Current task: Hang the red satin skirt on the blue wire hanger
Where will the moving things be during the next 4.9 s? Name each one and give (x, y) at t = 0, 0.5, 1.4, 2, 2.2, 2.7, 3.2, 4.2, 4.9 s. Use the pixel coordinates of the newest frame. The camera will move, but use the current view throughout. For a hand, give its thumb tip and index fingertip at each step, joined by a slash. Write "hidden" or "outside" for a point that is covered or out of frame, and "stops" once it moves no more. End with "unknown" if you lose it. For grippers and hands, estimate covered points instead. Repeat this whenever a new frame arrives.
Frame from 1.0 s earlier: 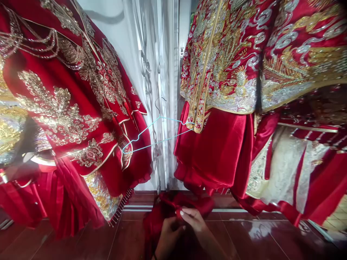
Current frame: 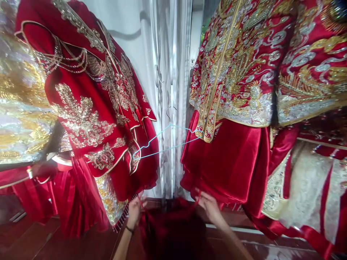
red satin skirt: (172, 230) (173, 204) (168, 202) (168, 207) (171, 208) (173, 203) (174, 208) (177, 209) (175, 206)
left hand: (144, 196)/(145, 192) (135, 152)/(133, 149) (131, 151)/(131, 151) (141, 146)/(139, 149) (144, 146)/(146, 146) (144, 193)/(143, 193) (127, 178)/(129, 179) (135, 194)/(136, 189) (138, 190)/(139, 185)

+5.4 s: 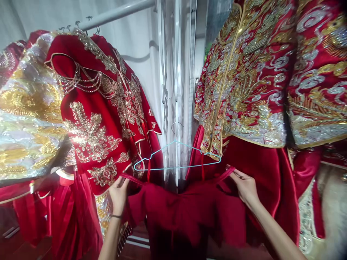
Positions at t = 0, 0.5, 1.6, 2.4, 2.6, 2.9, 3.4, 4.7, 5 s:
red satin skirt: (182, 217) (180, 208) (179, 213) (179, 211) (180, 209) (179, 210) (180, 205) (172, 211) (177, 211)
left hand: (130, 178)/(129, 173) (139, 163)/(140, 159) (147, 161)/(146, 163) (151, 160)/(150, 158) (140, 167)/(140, 161) (135, 174)/(138, 171) (135, 157)/(138, 156) unknown
right hand: (227, 171)/(226, 167) (221, 162)/(220, 158) (205, 162)/(201, 158) (203, 159)/(200, 158) (211, 161)/(210, 153) (217, 173)/(215, 170) (219, 157)/(213, 155) (197, 158)/(194, 157) (202, 161)/(199, 154)

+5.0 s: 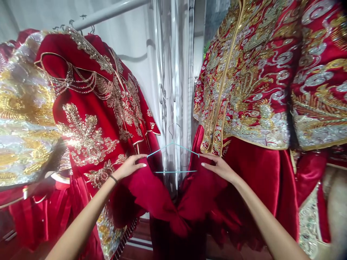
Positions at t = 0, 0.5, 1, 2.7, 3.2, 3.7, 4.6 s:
red satin skirt: (176, 215) (176, 217) (177, 221) hidden hidden (182, 224) (176, 211)

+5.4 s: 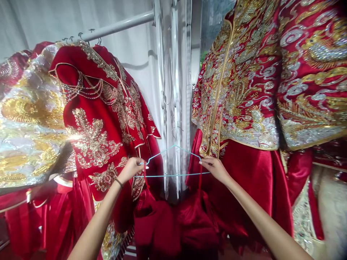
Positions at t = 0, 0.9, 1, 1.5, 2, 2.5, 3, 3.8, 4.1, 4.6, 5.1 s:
red satin skirt: (175, 227) (179, 237) (179, 240) (186, 242) (184, 227) (179, 214) (183, 216) (174, 218) (173, 222) (173, 214) (177, 209)
left hand: (147, 167)/(146, 171) (134, 225)/(135, 230) (127, 217)/(129, 227) (154, 204)/(152, 190) (132, 177)/(130, 171) (143, 162)/(143, 161) (151, 166)/(147, 170) (135, 187)/(139, 185) (130, 178)/(134, 176) (147, 166)/(145, 157) (147, 166)/(145, 168)
right hand: (199, 162)/(200, 168) (215, 231)/(221, 244) (224, 234)/(230, 247) (236, 223)/(230, 212) (227, 175)/(227, 169) (221, 165)/(219, 161) (216, 161)/(212, 158) (157, 160)/(153, 156) (152, 164)/(153, 168) (150, 165)/(150, 168) (168, 164)/(165, 154)

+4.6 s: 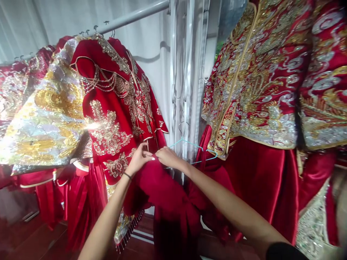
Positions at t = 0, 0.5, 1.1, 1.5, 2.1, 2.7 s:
red satin skirt: (178, 202) (182, 198) (190, 200) (190, 205) (188, 205) (183, 205)
left hand: (155, 157)/(153, 149) (155, 157)/(153, 159) (189, 165)/(192, 166) (191, 166)/(192, 169) (197, 168)/(198, 165) (213, 170)/(215, 177)
right hand: (158, 156)/(158, 159) (175, 157)/(172, 147) (229, 161)/(227, 165) (209, 149)/(209, 150) (211, 166)/(209, 155) (217, 163)/(212, 155)

